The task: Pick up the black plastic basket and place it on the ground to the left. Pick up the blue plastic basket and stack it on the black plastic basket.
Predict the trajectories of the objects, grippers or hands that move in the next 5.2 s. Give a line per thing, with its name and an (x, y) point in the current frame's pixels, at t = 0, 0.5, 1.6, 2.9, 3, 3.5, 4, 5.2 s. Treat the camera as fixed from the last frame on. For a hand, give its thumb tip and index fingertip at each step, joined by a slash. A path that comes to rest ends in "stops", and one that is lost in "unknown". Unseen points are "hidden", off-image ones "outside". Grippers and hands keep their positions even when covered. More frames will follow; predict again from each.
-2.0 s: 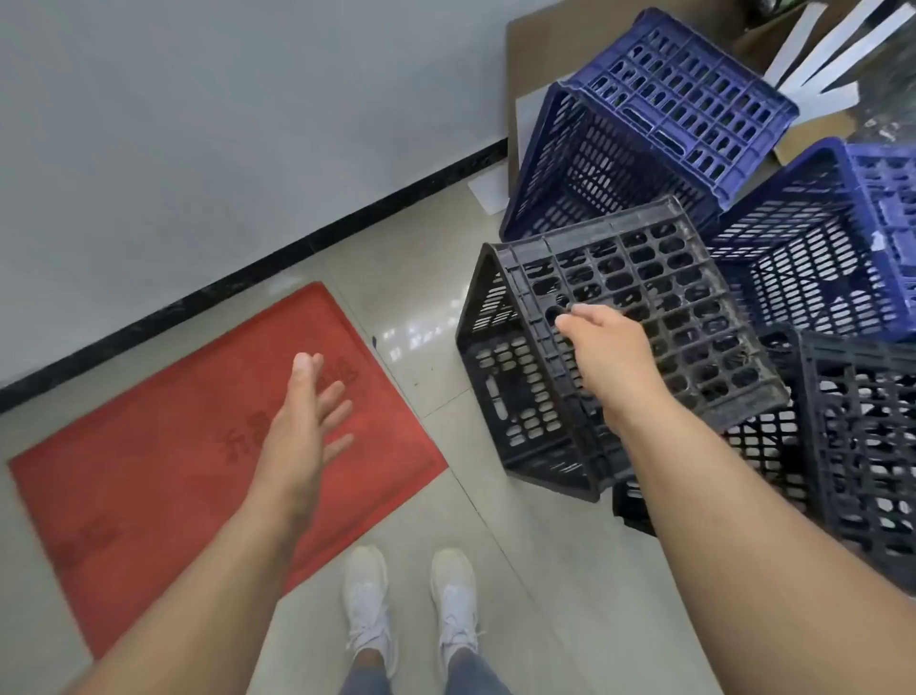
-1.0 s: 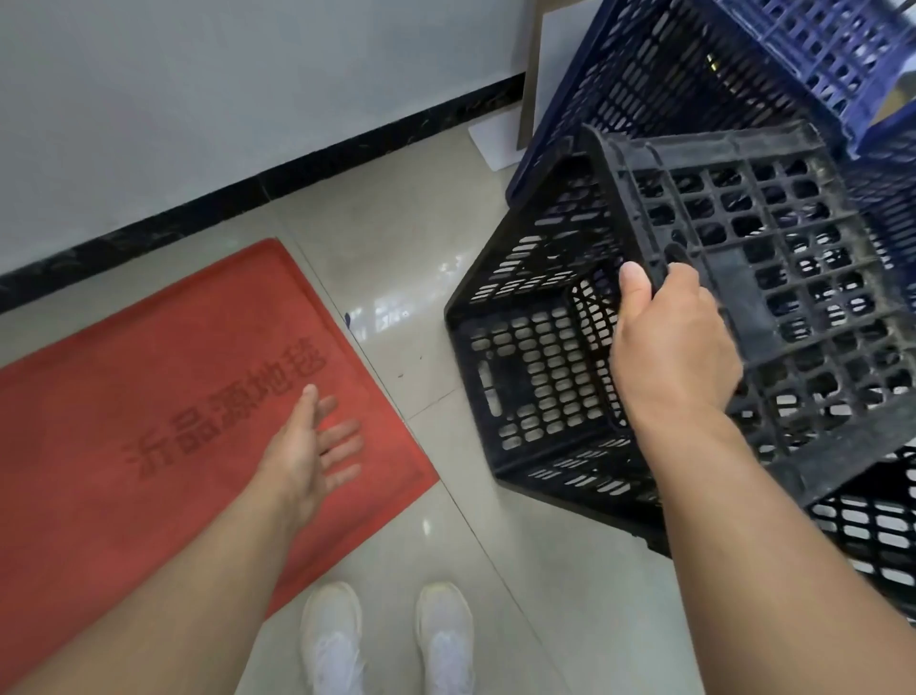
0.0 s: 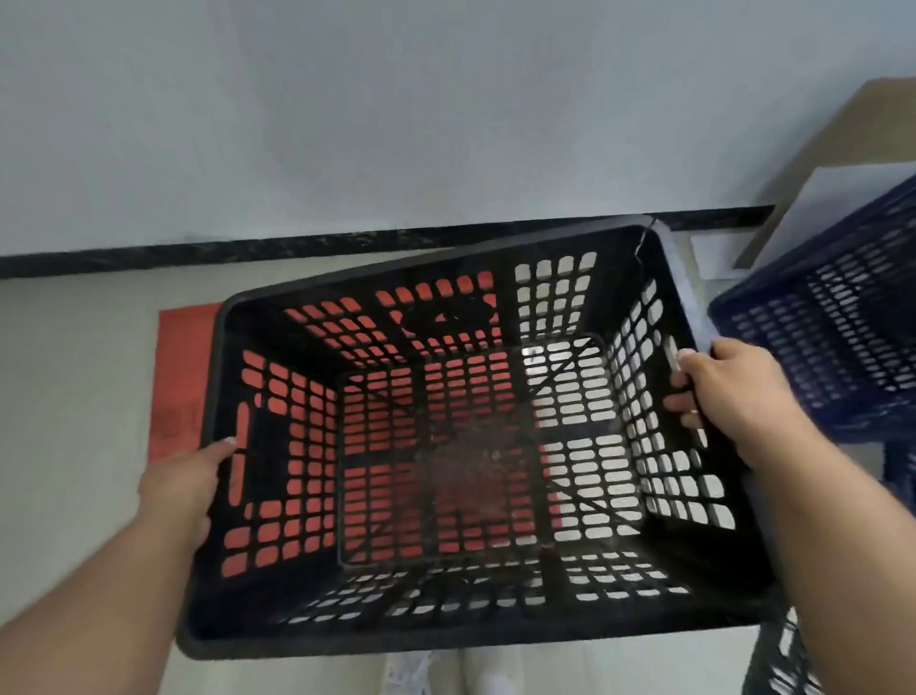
black plastic basket: (472, 444) (46, 502) outside outside outside outside stops
left hand: (244, 433)/(231, 450) outside outside outside outside outside outside (591, 267)/(542, 251)
right hand: (678, 356)/(674, 370) (271, 325)/(274, 316) outside outside outside outside outside/(18, 406) (816, 347)/(804, 335)

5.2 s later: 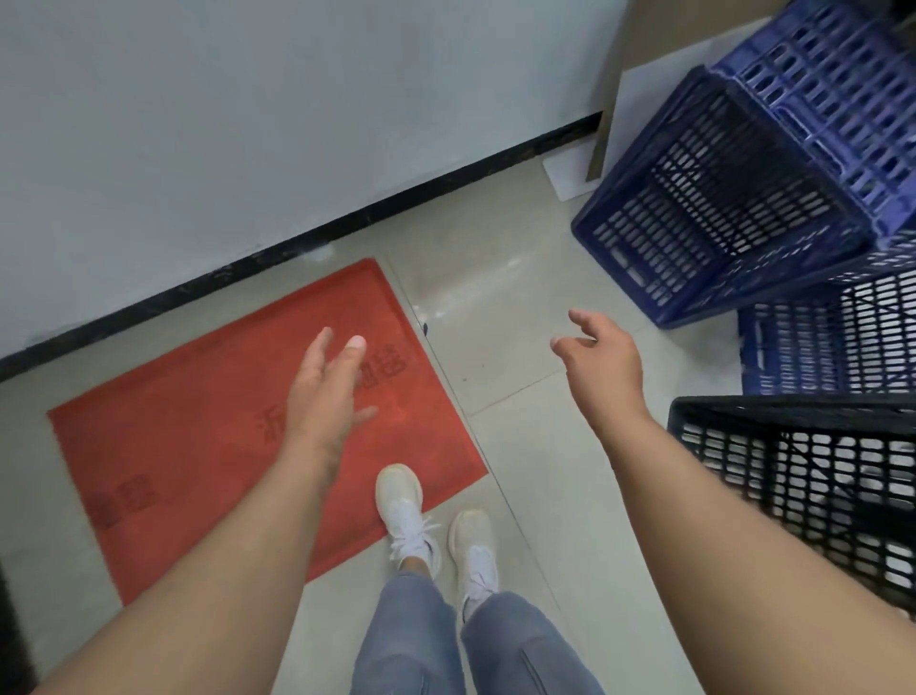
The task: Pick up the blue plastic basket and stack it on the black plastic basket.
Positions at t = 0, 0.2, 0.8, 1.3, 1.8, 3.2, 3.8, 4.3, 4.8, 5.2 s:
blue plastic basket: (759, 179) (759, 179) (832, 116) (811, 124) (781, 136) (199, 446) (210, 446) (204, 446) (119, 510) outside
left hand: (353, 337)/(324, 319) (367, 273)/(353, 263) (529, 227)/(513, 235) (530, 224)/(515, 232) (503, 247)/(490, 253) (13, 528)/(45, 533) (43, 511)/(87, 508) (38, 507)/(78, 511) outside outside
right hand: (561, 333)/(563, 314) (624, 252)/(591, 292) (787, 130)/(794, 116) (766, 119)/(783, 116) (742, 130)/(761, 138) (315, 319)/(321, 335) (335, 356)/(340, 377) (337, 356)/(332, 376) (243, 340)/(247, 361) outside

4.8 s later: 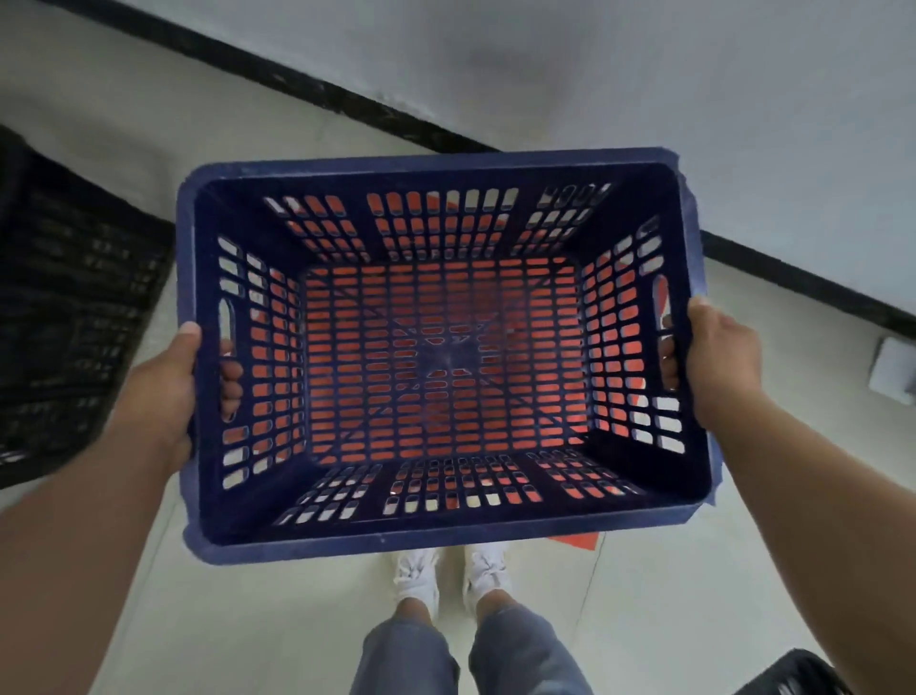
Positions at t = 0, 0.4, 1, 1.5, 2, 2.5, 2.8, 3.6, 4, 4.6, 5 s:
blue plastic basket: (448, 355) (233, 441) hidden hidden outside outside outside outside outside outside outside
left hand: (188, 318)/(232, 347) outside unknown
right hand: (690, 308)/(665, 328) (658, 161)/(629, 249) unknown

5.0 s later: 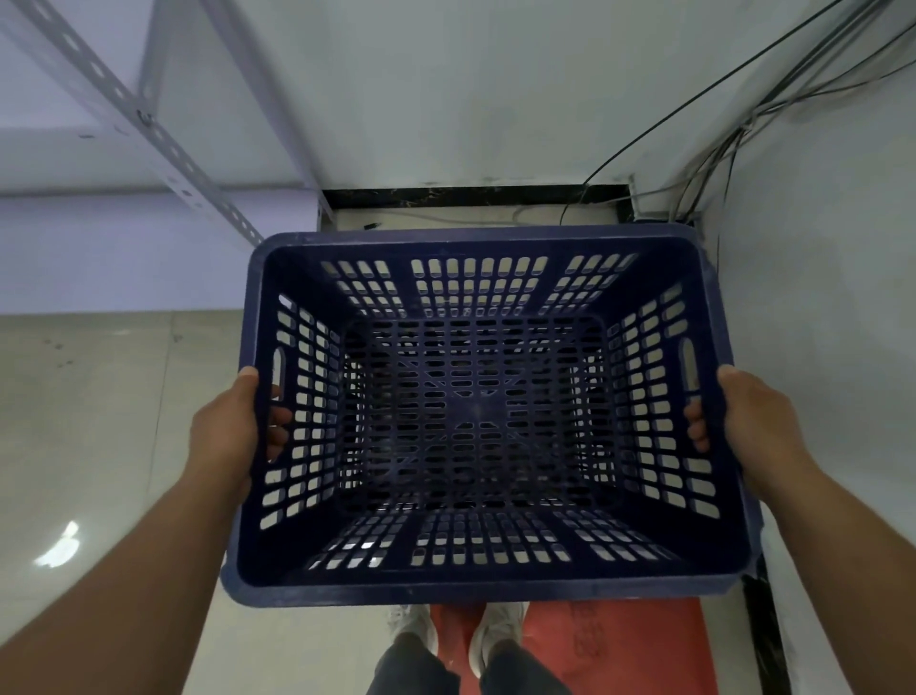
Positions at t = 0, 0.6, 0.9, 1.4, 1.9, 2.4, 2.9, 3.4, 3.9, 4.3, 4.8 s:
blue plastic basket: (487, 416) (485, 428) (483, 418) (479, 418) (466, 410) (480, 415) (479, 414) (481, 433) (476, 427) (476, 425) (476, 402)
left hand: (251, 365)/(285, 391) (268, 375)/(294, 396) (267, 373)/(293, 393) (270, 384)/(298, 402) (229, 364)/(259, 388) (235, 370)/(269, 395) (236, 370)/(268, 396) (238, 384)/(269, 410) (242, 381)/(271, 405) (235, 376)/(265, 407) (276, 382)/(238, 376)
right hand: (721, 367)/(687, 390) (734, 367)/(704, 389) (740, 362)/(709, 386) (736, 365)/(706, 384) (702, 348)/(674, 370) (715, 364)/(683, 381) (711, 361)/(682, 382) (718, 374)/(688, 393) (716, 369)/(686, 389) (715, 367)/(690, 382) (690, 372)/(726, 352)

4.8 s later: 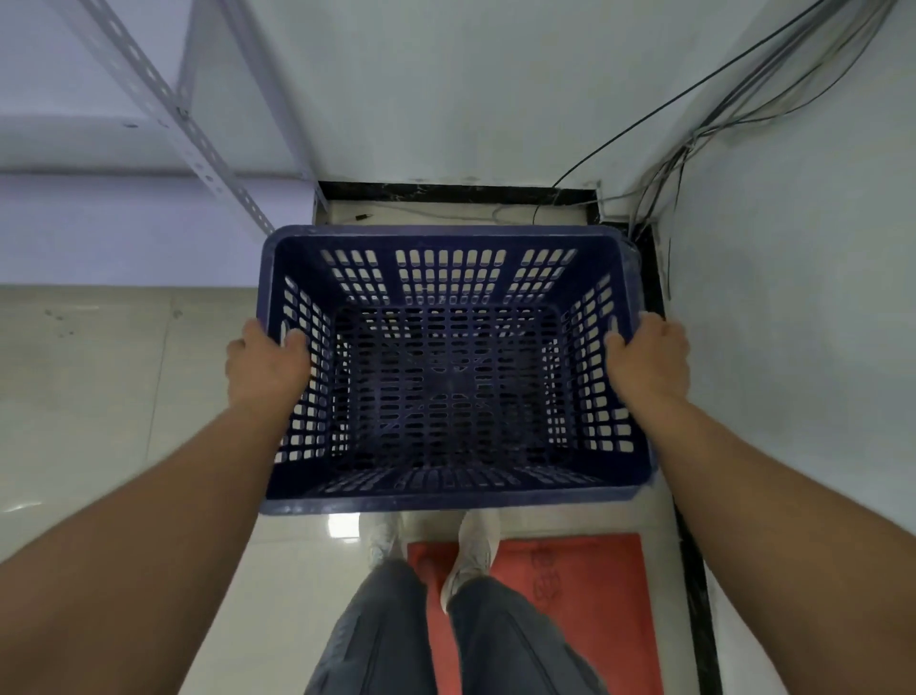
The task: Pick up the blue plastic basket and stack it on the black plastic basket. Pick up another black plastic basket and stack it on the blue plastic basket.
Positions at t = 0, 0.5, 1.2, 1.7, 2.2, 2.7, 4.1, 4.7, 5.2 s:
blue plastic basket: (454, 370) (455, 340) stops
left hand: (298, 327)/(264, 325) (359, 383)/(331, 367) (350, 635)/(353, 520) outside unknown
right hand: (614, 332)/(644, 319) (588, 361)/(600, 357) outside outside unknown

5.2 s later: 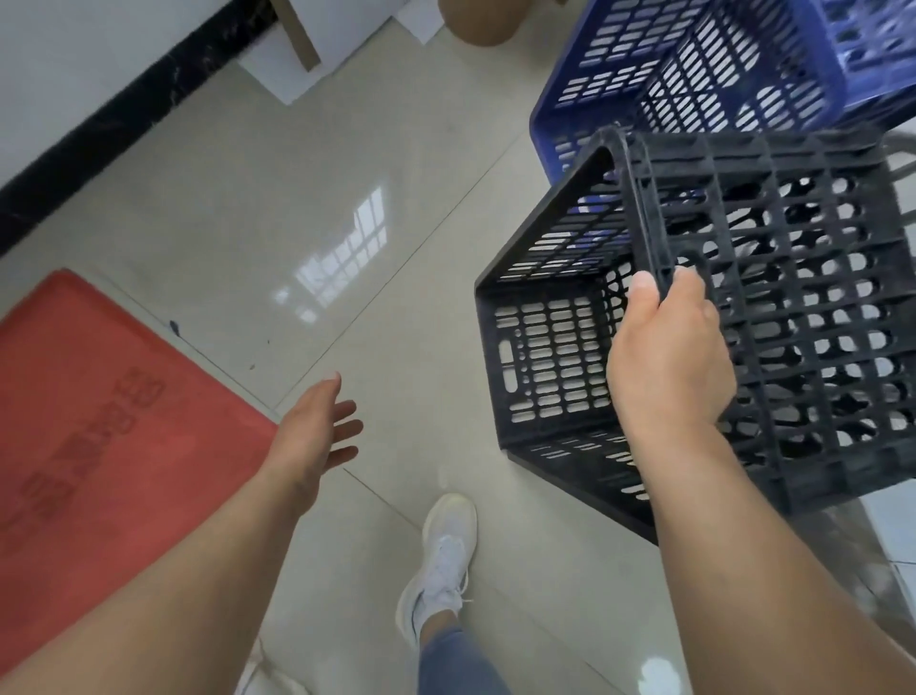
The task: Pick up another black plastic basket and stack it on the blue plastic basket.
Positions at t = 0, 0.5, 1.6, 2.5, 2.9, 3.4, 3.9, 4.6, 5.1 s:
black plastic basket: (701, 322) (306, 429) outside outside outside hidden hidden hidden hidden
left hand: (333, 377)/(337, 376) (63, 482)/(93, 465) outside outside outside unknown
right hand: (652, 269)/(685, 259) (327, 290)/(379, 299) outside outside outside outside unknown

